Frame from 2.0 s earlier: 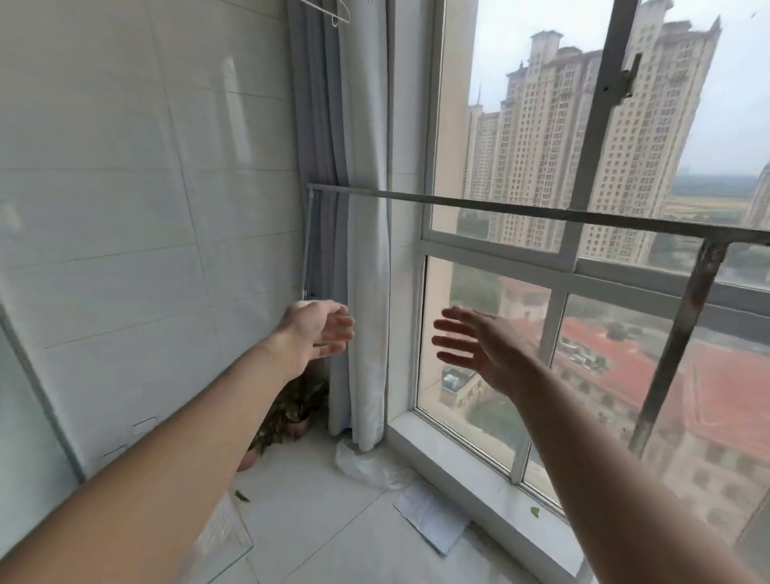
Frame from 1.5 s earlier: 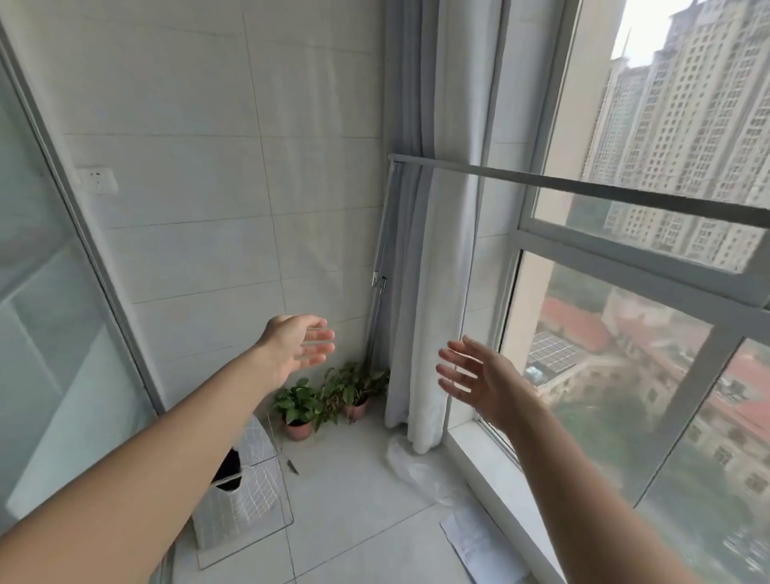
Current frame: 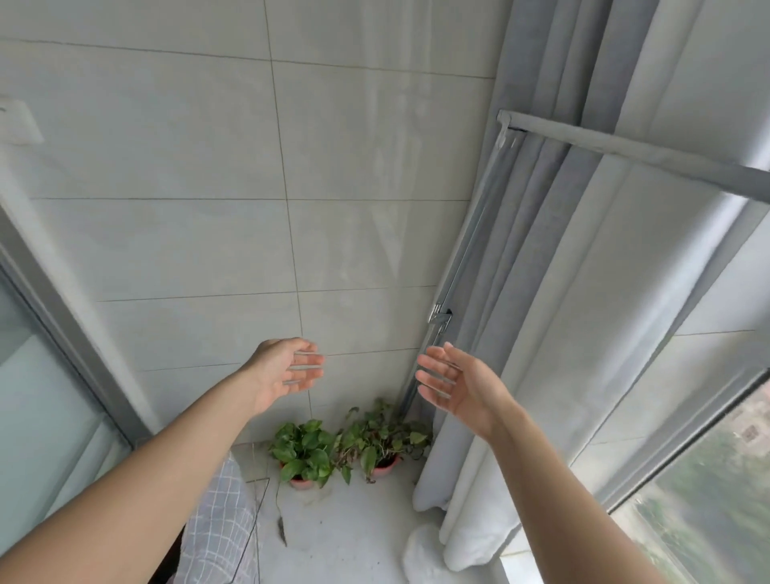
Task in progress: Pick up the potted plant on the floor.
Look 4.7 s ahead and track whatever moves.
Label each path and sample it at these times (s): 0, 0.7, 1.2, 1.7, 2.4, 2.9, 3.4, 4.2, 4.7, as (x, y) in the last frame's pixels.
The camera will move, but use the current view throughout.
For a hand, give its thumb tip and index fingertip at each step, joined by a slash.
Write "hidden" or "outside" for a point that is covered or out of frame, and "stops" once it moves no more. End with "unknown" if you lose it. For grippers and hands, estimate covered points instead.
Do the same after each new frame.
left hand: (308, 345)/(316, 351) (317, 319)/(325, 325) (332, 339)/(340, 344) (357, 392)/(363, 396) (355, 474)/(361, 475) (357, 471)/(364, 466) (379, 476)/(380, 474) (374, 479)/(374, 475) (367, 482)/(366, 471)
right hand: (440, 347)/(425, 355) (413, 330)/(401, 334) (415, 333)/(405, 338) (423, 376)/(414, 381) (400, 461)/(394, 463) (395, 469)/(393, 470) (399, 464)/(397, 463) (397, 464)/(394, 461) (397, 476)/(392, 460)

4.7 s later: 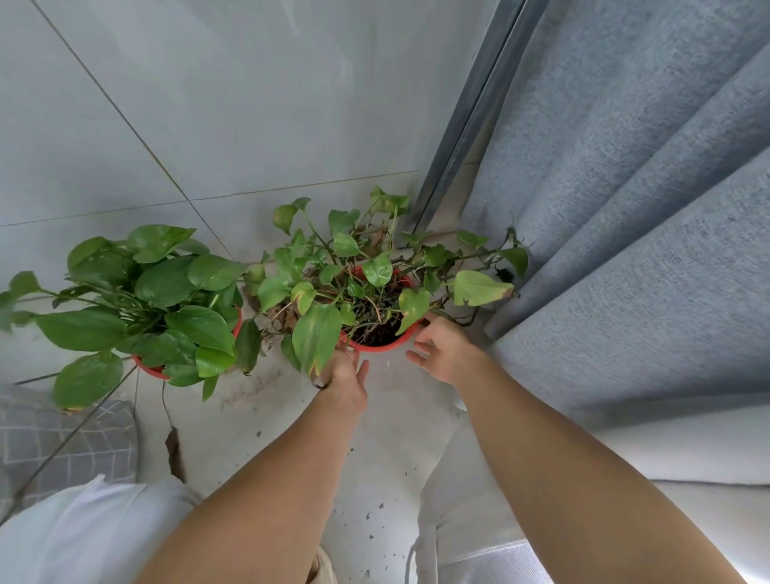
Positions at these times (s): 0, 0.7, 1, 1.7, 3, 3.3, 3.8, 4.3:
potted plant with withered leaves in a red pot: (375, 301) (364, 300) (371, 275) (340, 144) (249, 82) (263, 65) (233, 19) (274, 26)
left hand: (347, 360)/(346, 335) (355, 350)/(348, 326) (347, 331)/(342, 301) (280, 226)/(277, 181) (211, 170)/(184, 160) (206, 145)/(205, 163) (123, 85)/(221, 104) (133, 58)/(252, 82)
right hand: (419, 348)/(406, 313) (403, 334)/(399, 302) (420, 325)/(416, 304) (446, 233)/(423, 162) (365, 153)/(337, 44) (382, 146)/(353, 43) (368, 132)/(318, 5) (357, 84)/(298, 114)

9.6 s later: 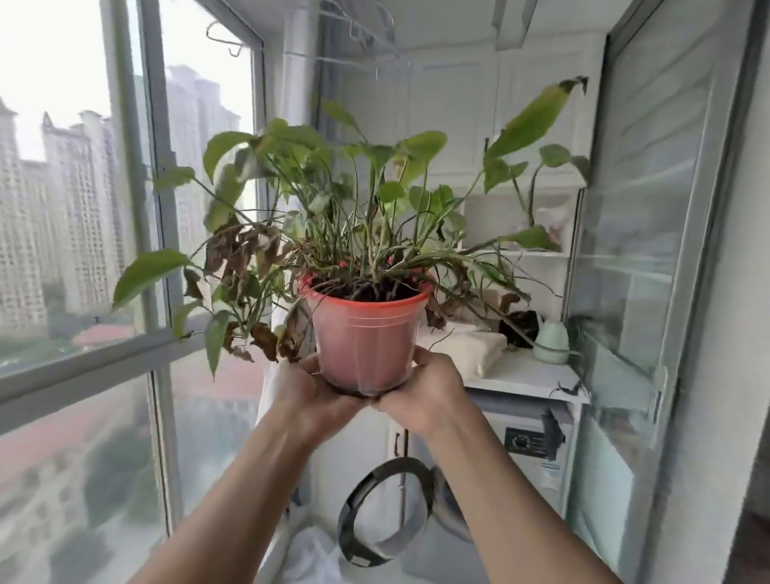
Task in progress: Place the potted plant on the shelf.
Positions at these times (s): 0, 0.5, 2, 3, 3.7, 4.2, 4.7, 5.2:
potted plant with withered leaves in a red pot: (367, 284) (426, 292) (404, 244) (403, 245) (406, 234) (411, 233) (416, 226) (414, 218)
left hand: (337, 357)/(376, 354) (400, 339)/(433, 342) (391, 275)/(404, 273) (389, 271)/(402, 267) (396, 255)/(407, 257) (400, 253)/(409, 254) (403, 245)/(414, 246) (397, 232)/(401, 235)
right hand: (402, 355)/(366, 343) (443, 341)/(421, 333) (417, 272)/(405, 267) (412, 272)/(403, 266) (417, 261)/(408, 257) (424, 244)/(420, 248) (413, 247)/(414, 240) (409, 238)/(415, 228)

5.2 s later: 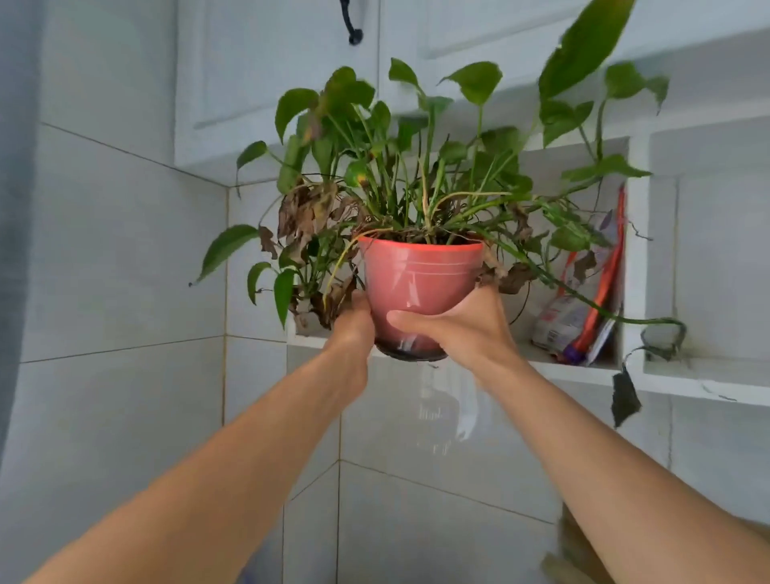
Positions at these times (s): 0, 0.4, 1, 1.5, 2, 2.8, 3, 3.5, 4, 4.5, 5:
potted plant with withered leaves in a red pot: (421, 238) (413, 250) (420, 246) (416, 247) (410, 247) (387, 250) (380, 250) (376, 251) (376, 251) (375, 252) (378, 258)
left hand: (360, 294)/(382, 306) (369, 290)/(383, 293) (368, 269)/(377, 285) (384, 282)/(390, 305) (418, 295)/(381, 285) (386, 291)/(356, 294) (376, 290)/(352, 298) (369, 292)/(348, 302) (368, 298)/(345, 302) (368, 298)/(349, 306) (347, 308)/(351, 323)
right hand: (391, 322)/(427, 277) (387, 320)/(420, 292) (397, 317)/(423, 290) (391, 315)/(418, 293) (414, 318)/(417, 300) (393, 326)/(412, 309) (386, 323)/(410, 296) (380, 322)/(404, 294) (384, 324)/(404, 296) (384, 322)/(402, 302) (402, 326)/(406, 303)

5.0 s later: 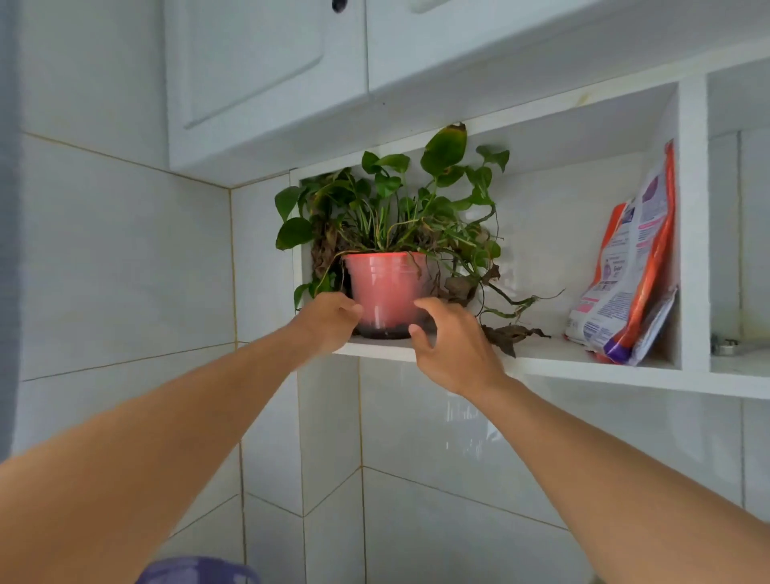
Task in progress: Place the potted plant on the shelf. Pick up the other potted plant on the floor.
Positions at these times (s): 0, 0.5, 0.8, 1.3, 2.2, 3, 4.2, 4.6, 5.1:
left hand: (351, 310)/(355, 326) (268, 354)/(281, 355) (23, 430)/(88, 419) unknown
right hand: (412, 328)/(416, 302) (392, 344)/(392, 313) (266, 429)/(249, 407) unknown

